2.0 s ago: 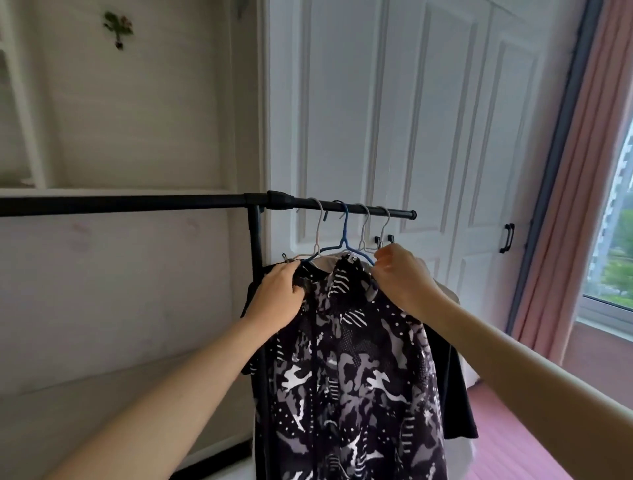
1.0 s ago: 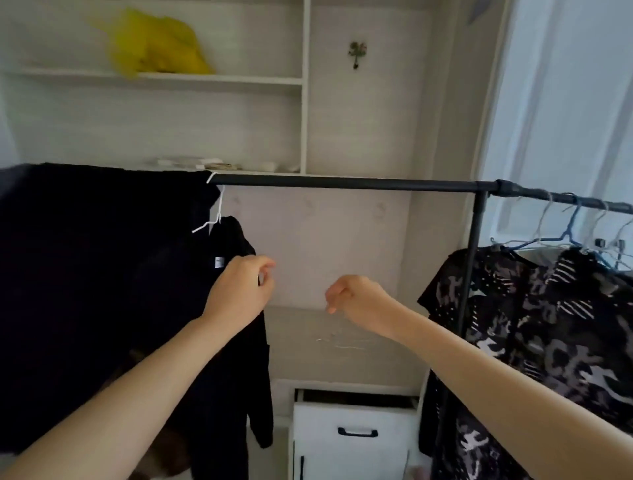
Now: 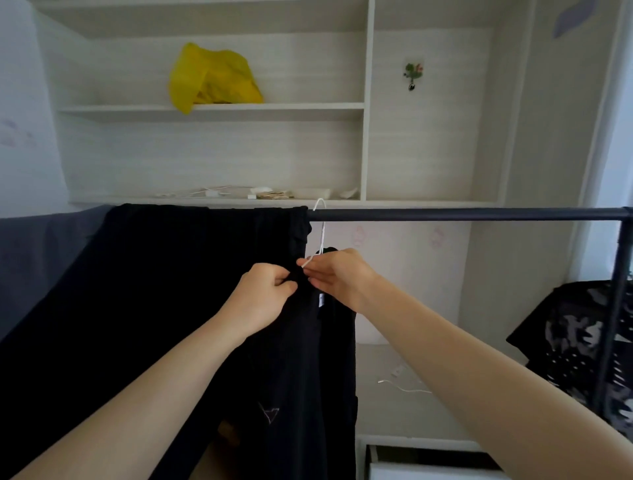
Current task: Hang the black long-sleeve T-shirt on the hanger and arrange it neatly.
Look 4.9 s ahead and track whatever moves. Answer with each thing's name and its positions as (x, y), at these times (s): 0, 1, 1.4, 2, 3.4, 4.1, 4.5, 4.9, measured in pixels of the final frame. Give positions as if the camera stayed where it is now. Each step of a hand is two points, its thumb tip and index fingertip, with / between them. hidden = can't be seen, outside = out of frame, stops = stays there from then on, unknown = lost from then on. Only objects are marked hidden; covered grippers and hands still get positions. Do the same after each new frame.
black long-sleeve T-shirt on hanger: (302, 376) (428, 410) (479, 433) (503, 436) outside outside outside outside
left hand: (293, 281)/(288, 292) (400, 303)/(395, 300) (441, 321)/(424, 317) (410, 297)/(417, 292) (581, 323)/(600, 325) (572, 255)/(573, 247) (544, 276)/(547, 272) (537, 278)/(536, 265)
right hand: (313, 265)/(302, 265) (456, 324)/(478, 320) (568, 264)/(557, 268) (546, 289)/(550, 323) outside outside outside outside

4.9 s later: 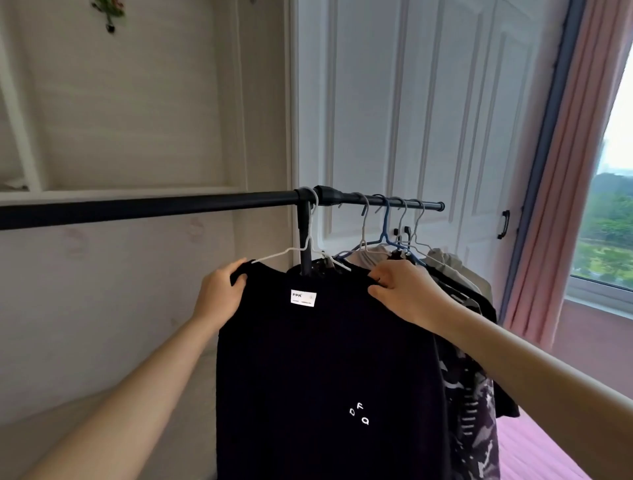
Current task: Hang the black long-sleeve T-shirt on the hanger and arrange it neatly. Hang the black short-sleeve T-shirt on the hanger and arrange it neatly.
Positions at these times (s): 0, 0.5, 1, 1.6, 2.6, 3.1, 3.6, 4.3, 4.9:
black long-sleeve T-shirt on hanger: (326, 381) (414, 403) stops
left hand: (245, 274)/(247, 258) (206, 362)/(211, 341) outside unknown
right hand: (370, 283)/(368, 277) (349, 361)/(338, 345) outside unknown

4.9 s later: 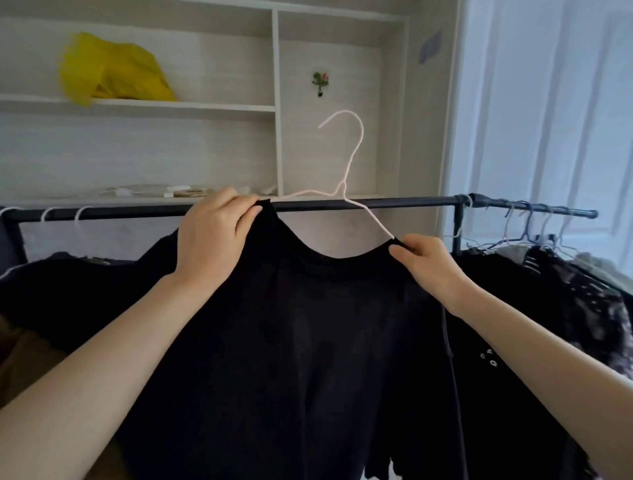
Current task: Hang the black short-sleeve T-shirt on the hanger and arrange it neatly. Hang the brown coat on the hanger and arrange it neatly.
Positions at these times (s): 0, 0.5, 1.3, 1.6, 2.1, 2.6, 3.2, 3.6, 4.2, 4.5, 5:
black short-sleeve T-shirt on hanger: (307, 361) (390, 388) (427, 346) (422, 345) (434, 367) (405, 324) stops
brown coat on hanger: (35, 371) (35, 371) (35, 371) (35, 371) (35, 371) (35, 371) (35, 371) (35, 371) (51, 382) (56, 371) (129, 340)
left hand: (256, 204)/(254, 197) (362, 258)/(360, 257) (397, 243)/(395, 247) (391, 247)/(390, 250) (420, 269)/(412, 252) (410, 288)/(406, 277) (291, 317)/(293, 307) (134, 307)/(144, 293) (76, 256)/(74, 248) (88, 254)/(97, 255) (119, 238)/(125, 244)
right hand: (391, 246)/(398, 261) (505, 275)/(499, 284) (523, 255)/(516, 262) (502, 257)/(496, 263) (494, 267)/(489, 271) (511, 270)/(500, 259) (379, 327)/(373, 330) (258, 324)/(247, 327) (47, 301)/(78, 320) (7, 319)/(92, 285) (171, 264)/(174, 266)

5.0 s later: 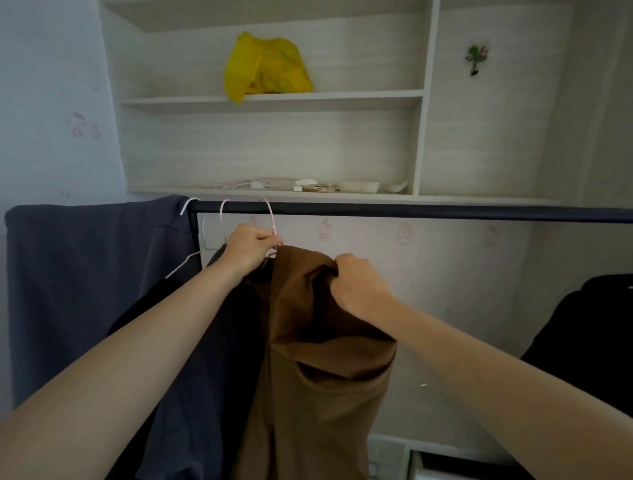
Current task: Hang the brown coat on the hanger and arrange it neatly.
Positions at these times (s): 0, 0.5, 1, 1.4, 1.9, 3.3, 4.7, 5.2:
brown coat on hanger: (312, 366) (389, 375) (528, 450) outside outside outside (513, 426) (531, 426)
left hand: (281, 236)/(284, 242) (355, 229)/(362, 240) (463, 280)/(458, 298) (435, 275)/(436, 292) (467, 280)/(469, 288) (484, 310)/(473, 332) (472, 240)/(452, 250) (470, 230)/(449, 239)
right hand: (337, 272)/(336, 274) (435, 270)/(431, 274) (585, 309)/(548, 308) outside outside outside (621, 456)/outside outside

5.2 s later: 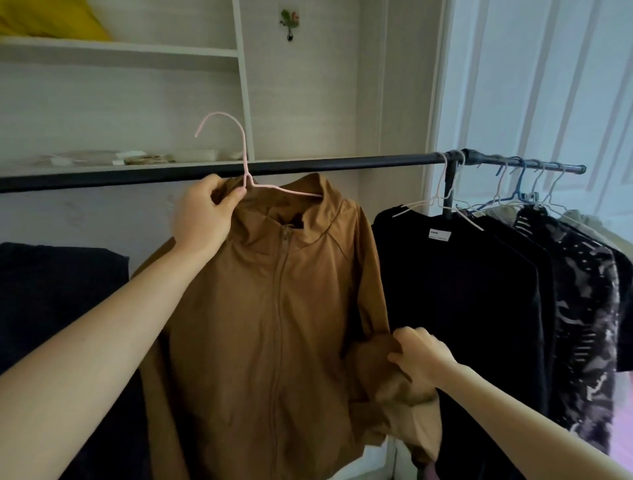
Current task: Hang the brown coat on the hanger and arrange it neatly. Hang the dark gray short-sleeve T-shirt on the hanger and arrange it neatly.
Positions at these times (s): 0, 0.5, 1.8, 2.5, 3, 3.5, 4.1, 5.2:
brown coat on hanger: (277, 332) (301, 327) (398, 369) (421, 302) (420, 281) (417, 299) (387, 322) (387, 322)
dark gray hooded T-shirt on hanger: (54, 307) (54, 307) (54, 307) (54, 307) (54, 307) (54, 307) (54, 307) outside
left hand: (242, 184)/(233, 195) (257, 173)/(246, 190) (379, 245)/(377, 248) (389, 213)/(392, 215) (395, 200)/(395, 202) (383, 210)/(382, 209) (298, 286)/(300, 277) outside
right hand: (389, 349)/(391, 339) (410, 436)/(396, 414) (431, 243)/(432, 267) (471, 215)/(471, 241) (472, 204)/(467, 225) (474, 213)/(471, 226) (374, 273)/(365, 270) outside

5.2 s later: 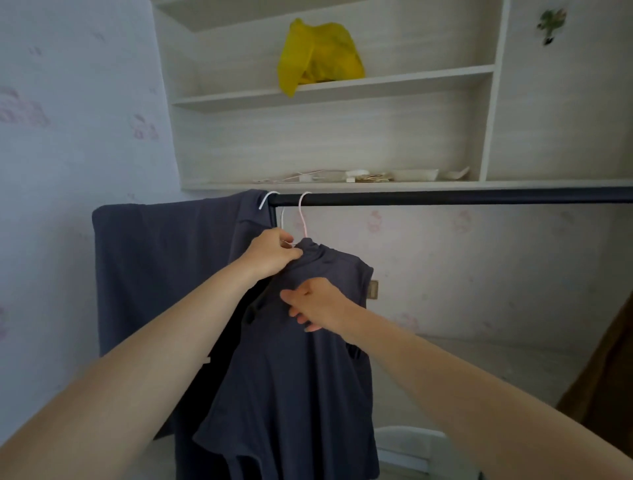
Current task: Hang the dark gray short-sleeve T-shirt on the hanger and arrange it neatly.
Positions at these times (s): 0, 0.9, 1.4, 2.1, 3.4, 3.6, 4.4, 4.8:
dark gray hooded T-shirt on hanger: (297, 371) (363, 348) (578, 433) outside outside outside outside outside
left hand: (303, 250)/(293, 238) (351, 223)/(354, 235) (461, 253)/(469, 259) (583, 264)/(575, 272) (533, 272)/(534, 288) (534, 268)/(536, 276) (471, 271)/(459, 299) (523, 321)/(533, 318)
right hand: (281, 290)/(286, 307) (371, 275)/(356, 276) (589, 296)/(558, 302) outside outside outside outside outside

